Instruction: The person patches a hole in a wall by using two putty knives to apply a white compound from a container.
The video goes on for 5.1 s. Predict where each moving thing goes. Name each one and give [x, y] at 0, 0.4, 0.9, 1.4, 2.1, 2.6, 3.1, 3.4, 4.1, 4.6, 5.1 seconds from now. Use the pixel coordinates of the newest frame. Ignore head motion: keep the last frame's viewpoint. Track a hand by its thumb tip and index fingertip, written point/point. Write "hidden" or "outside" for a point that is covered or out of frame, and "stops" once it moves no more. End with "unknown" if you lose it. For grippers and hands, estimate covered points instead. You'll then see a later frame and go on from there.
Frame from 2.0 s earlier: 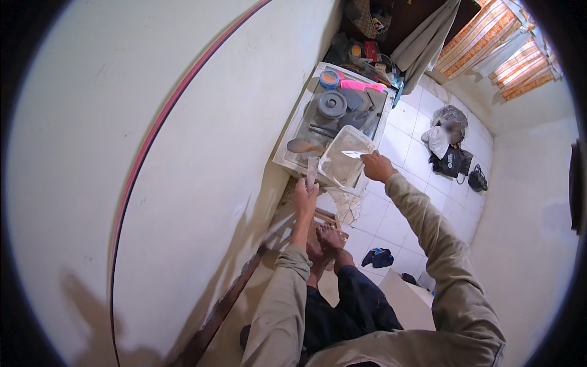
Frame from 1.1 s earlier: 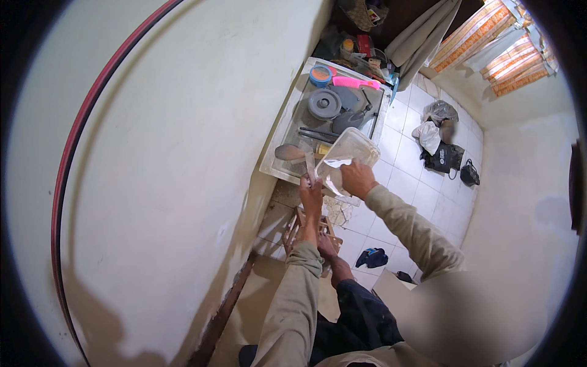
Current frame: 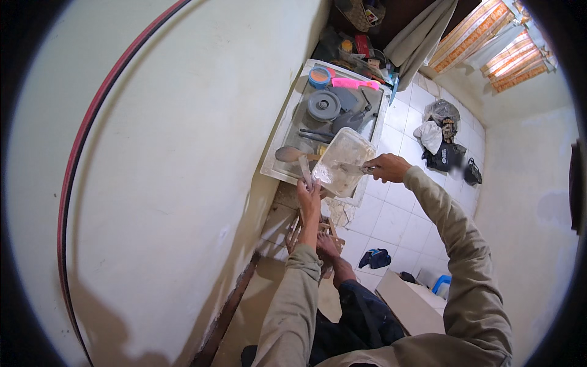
narrow putty knife: [306, 174] [304, 188] [336, 218] [373, 283] [381, 361] outside outside [314, 339] outside hidden hidden
wide putty knife: [359, 169] [363, 178] [411, 167] [439, 176] [442, 169] [476, 238] [389, 221] [363, 294] outside hidden hidden
clear plastic container of white compound: [344, 162] [358, 172] stops
left hand: [317, 180]/[310, 179] [301, 193]/[305, 196] [337, 225]/[339, 225] [383, 308]/[378, 281] outside/[380, 356] outside outside [306, 361]/[324, 330] outside unknown
right hand: [374, 172]/[365, 167] [378, 191]/[371, 177] [425, 187]/[418, 172] [461, 194]/[461, 175] [457, 203]/[460, 176] [466, 272]/[466, 247] [430, 233]/[422, 219] [368, 336]/[366, 286] outside unknown

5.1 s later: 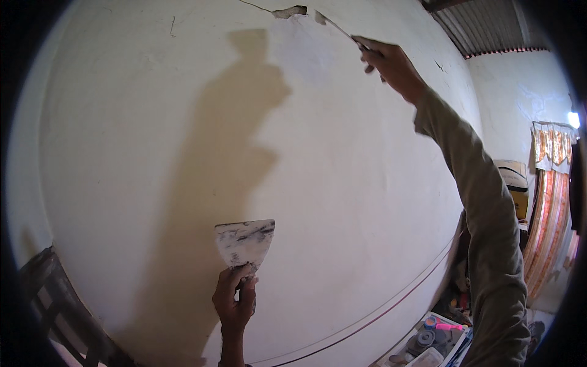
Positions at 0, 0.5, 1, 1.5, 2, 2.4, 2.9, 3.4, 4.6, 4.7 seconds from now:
narrow putty knife: [345, 32] [320, 18] [325, 19] [330, 6] [329, 9] [344, 10] [324, 6] [341, 7] [327, 17] [328, 21]
right hand: [364, 54]/[356, 42] [335, 29]/[326, 18] [350, 32]/[345, 25] [354, 13]/[342, 5] [358, 16]/[344, 10] [362, 17]/[352, 8] [353, 14]/[335, 6] [368, 15]/[363, 12] [340, 29]/[340, 26] [345, 32]/[346, 27]

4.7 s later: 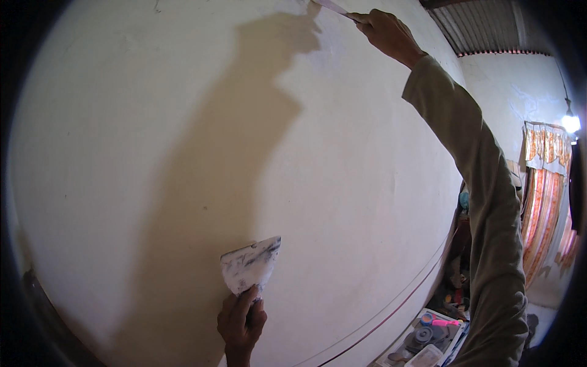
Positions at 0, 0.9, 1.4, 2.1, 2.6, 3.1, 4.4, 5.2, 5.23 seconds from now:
narrow putty knife: [341, 11] [400, 292] [414, 343] [443, 365] outside outside outside stops
wide putty knife: [249, 275] [346, 347] outside outside outside outside outside stops
left hand: [259, 303]/[253, 289] [335, 353]/[333, 342] outside outside outside/[398, 362] outside/[404, 365] outside stops
right hand: [360, 25]/[360, 19] [424, 311]/[410, 293] [433, 340]/[422, 335] outside outside outside outside outside outside

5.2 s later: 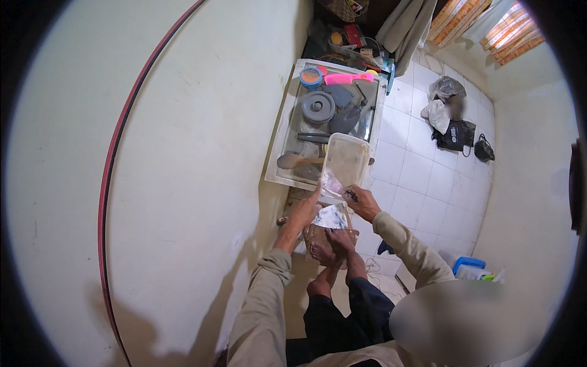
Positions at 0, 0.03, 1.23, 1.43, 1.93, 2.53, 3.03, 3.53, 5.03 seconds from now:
narrow putty knife: [338, 187] [338, 187] [380, 218] [395, 236] [428, 213] outside outside outside hidden
wide putty knife: [323, 218] [322, 218] [323, 246] [320, 294] [282, 354] outside outside outside hidden
clear plastic container of white compound: [345, 167] [344, 167] [347, 154] [347, 154] [347, 154] [347, 154] [347, 154] [347, 154] hidden
left hand: [317, 206]/[317, 179] [317, 206]/[317, 179] [311, 245]/[317, 245] [301, 292]/[308, 287] [260, 360]/[265, 341] outside/[233, 358] outside outside unknown
right hand: [346, 199]/[344, 190] [347, 199]/[345, 191] [403, 221]/[403, 214] [423, 227]/[424, 231] [439, 244]/[436, 231] [458, 365]/outside outside outside unknown

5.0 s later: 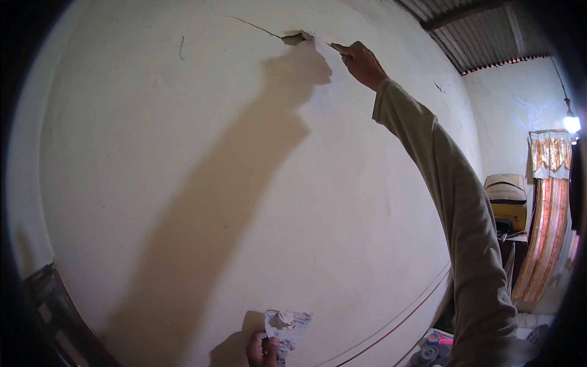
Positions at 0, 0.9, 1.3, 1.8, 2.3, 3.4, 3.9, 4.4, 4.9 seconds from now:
narrow putty knife: [325, 43] [321, 40] [324, 45] [316, 45] [329, 35] [325, 37] [335, 40] [322, 289] [320, 332]
wide putty knife: [284, 336] [281, 338] [276, 333] [275, 320] [284, 327] [285, 325] [263, 317] [253, 310] [281, 321]
left hand: [275, 339]/[273, 339] [267, 341]/[265, 341] [265, 336]/[263, 336] [266, 323]/[265, 323] [275, 331]/[274, 330] [275, 330]/[275, 330] [254, 321]/[254, 317] [245, 312]/[245, 307] [267, 339]/[273, 320]
right hand: [344, 55]/[332, 45] [351, 56]/[331, 42] [354, 63]/[335, 49] [341, 52]/[326, 40] [352, 43]/[337, 31] [347, 47]/[334, 33] [350, 56]/[344, 44] [351, 297]/[340, 287] [343, 339]/[330, 333]

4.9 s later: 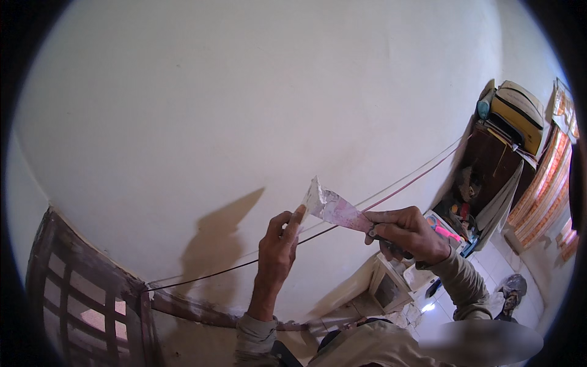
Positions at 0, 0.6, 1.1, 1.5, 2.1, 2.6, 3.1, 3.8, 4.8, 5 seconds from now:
narrow putty knife: [354, 218] [354, 230] [356, 230] [379, 177] hidden hidden hidden outside hidden hidden
wide putty knife: [308, 206] [295, 225] [307, 232] [289, 224] [268, 174] [267, 176] [268, 180] [268, 178] [270, 178] [273, 180]
left hand: [293, 229]/[300, 207] [291, 237]/[290, 220] [292, 250]/[298, 235] [284, 235]/[281, 223] [259, 181]/[258, 176] [259, 185]/[254, 184] [260, 190]/[256, 172] [261, 190]/[256, 172] [263, 187]/[260, 179] [265, 190]/[263, 182]
right hand: [381, 229]/[364, 220] [382, 240]/[366, 234] [382, 240]/[367, 233] [412, 198]/[390, 193] unknown

